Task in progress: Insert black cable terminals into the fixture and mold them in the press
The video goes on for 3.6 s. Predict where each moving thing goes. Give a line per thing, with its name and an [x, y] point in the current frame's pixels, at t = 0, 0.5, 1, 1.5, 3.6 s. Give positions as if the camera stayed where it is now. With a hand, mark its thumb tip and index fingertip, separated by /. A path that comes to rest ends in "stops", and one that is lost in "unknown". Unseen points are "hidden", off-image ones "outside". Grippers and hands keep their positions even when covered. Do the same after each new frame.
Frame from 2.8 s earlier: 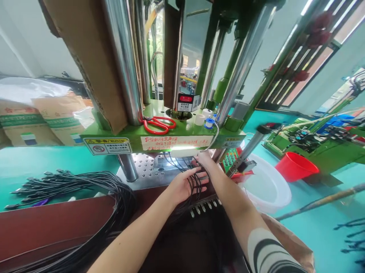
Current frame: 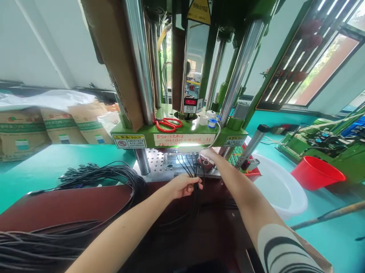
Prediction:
bunch of black cables: [194, 180] [188, 171] stops
left hand: [201, 178]/[201, 182] [191, 164]/[191, 166] [186, 160]/[184, 162] [175, 159]/[174, 155] [184, 154]/[184, 153]

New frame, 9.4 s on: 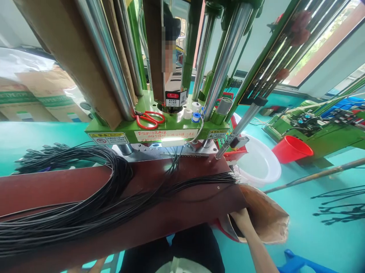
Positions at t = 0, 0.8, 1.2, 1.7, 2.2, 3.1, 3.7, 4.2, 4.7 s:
bunch of black cables: hidden hidden hidden [192, 181] [221, 236] [214, 213] [220, 219] [216, 223] [191, 198]
right hand: [227, 206]/[227, 195] [230, 207]/[226, 195] [239, 221]/[232, 207] [224, 215]/[215, 194] [220, 232]/[198, 228] [214, 180]/[206, 183] [213, 202]/[201, 193] [202, 203]/[190, 193] [199, 159]/[193, 155]

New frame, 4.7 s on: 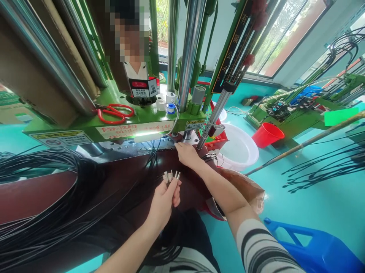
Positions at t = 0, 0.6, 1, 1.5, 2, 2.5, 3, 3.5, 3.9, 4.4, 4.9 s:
slotted metal fixture bar: [170, 148] [183, 168] [190, 169] [185, 164] [187, 165] [186, 164] [187, 165] [184, 167] [184, 166] [182, 165] [180, 168]
bunch of black cables: [171, 190] [176, 194] [183, 193] [183, 195] [182, 190] [182, 191] [174, 187] [178, 189] [177, 189] [174, 186] [173, 186]
left hand: [179, 178]/[180, 184] [185, 183]/[179, 190] [194, 185]/[187, 189] [191, 183]/[188, 189] [192, 183]/[186, 185] [192, 183]/[186, 185] [181, 173]/[177, 179] [186, 176]/[184, 184] [186, 176]/[184, 184] [179, 173]/[176, 179] [180, 174]/[175, 179]
right hand: [179, 151]/[174, 147] [194, 176]/[190, 175] [197, 175]/[190, 168] [195, 179]/[189, 170] [197, 177]/[191, 169] [196, 179]/[190, 170] [198, 178]/[192, 169] [196, 181]/[190, 171] stops

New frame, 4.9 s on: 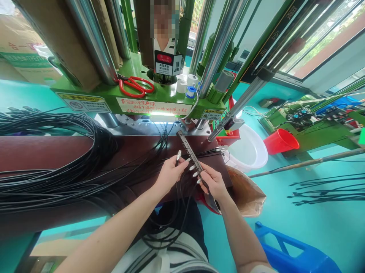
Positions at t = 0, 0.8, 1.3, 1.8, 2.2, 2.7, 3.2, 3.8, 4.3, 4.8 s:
slotted metal fixture bar: [191, 155] [189, 154] [191, 156] [186, 158] [187, 158] [183, 161] [195, 146] [183, 138] [180, 138] [179, 138]
bunch of black cables: [180, 171] [181, 170] [180, 172] [179, 174] [180, 175] [177, 178] [190, 162] [180, 154] stops
left hand: [190, 161]/[183, 165] [184, 157]/[183, 162] [185, 158]/[181, 167] [184, 161]/[178, 169] [178, 154]/[174, 167] [176, 156]/[169, 169] [171, 171]/[173, 162] [145, 162]/[148, 164] [151, 136]/[151, 140] [152, 142]/[151, 144]
right hand: [202, 172]/[196, 162] [200, 173]/[195, 162] [202, 173]/[196, 163] [199, 176]/[193, 165] [201, 175]/[193, 165] [197, 178]/[190, 168] [207, 156]/[204, 151] [193, 141]/[187, 138] [193, 138]/[191, 139] [193, 137]/[192, 140]

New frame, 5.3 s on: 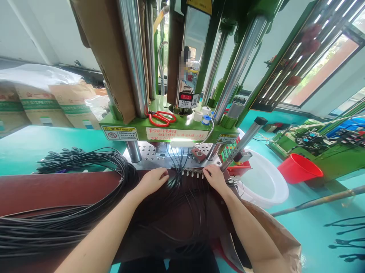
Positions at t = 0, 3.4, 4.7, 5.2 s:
slotted metal fixture bar: [193, 171] hidden hidden [185, 176]
slotted metal fixture bar: hidden hidden [170, 160] [183, 157]
bunch of black cables: [179, 171] [189, 169] [177, 220] [133, 224]
bunch of black cables: [194, 188] hidden hidden [189, 198]
left hand: [167, 176]/[167, 177] [192, 159]/[198, 163] [186, 214]/[187, 225] [144, 209]/[148, 223]
right hand: [205, 169]/[203, 172] [195, 132]/[192, 134] [198, 153]/[196, 156] [208, 153]/[205, 156]

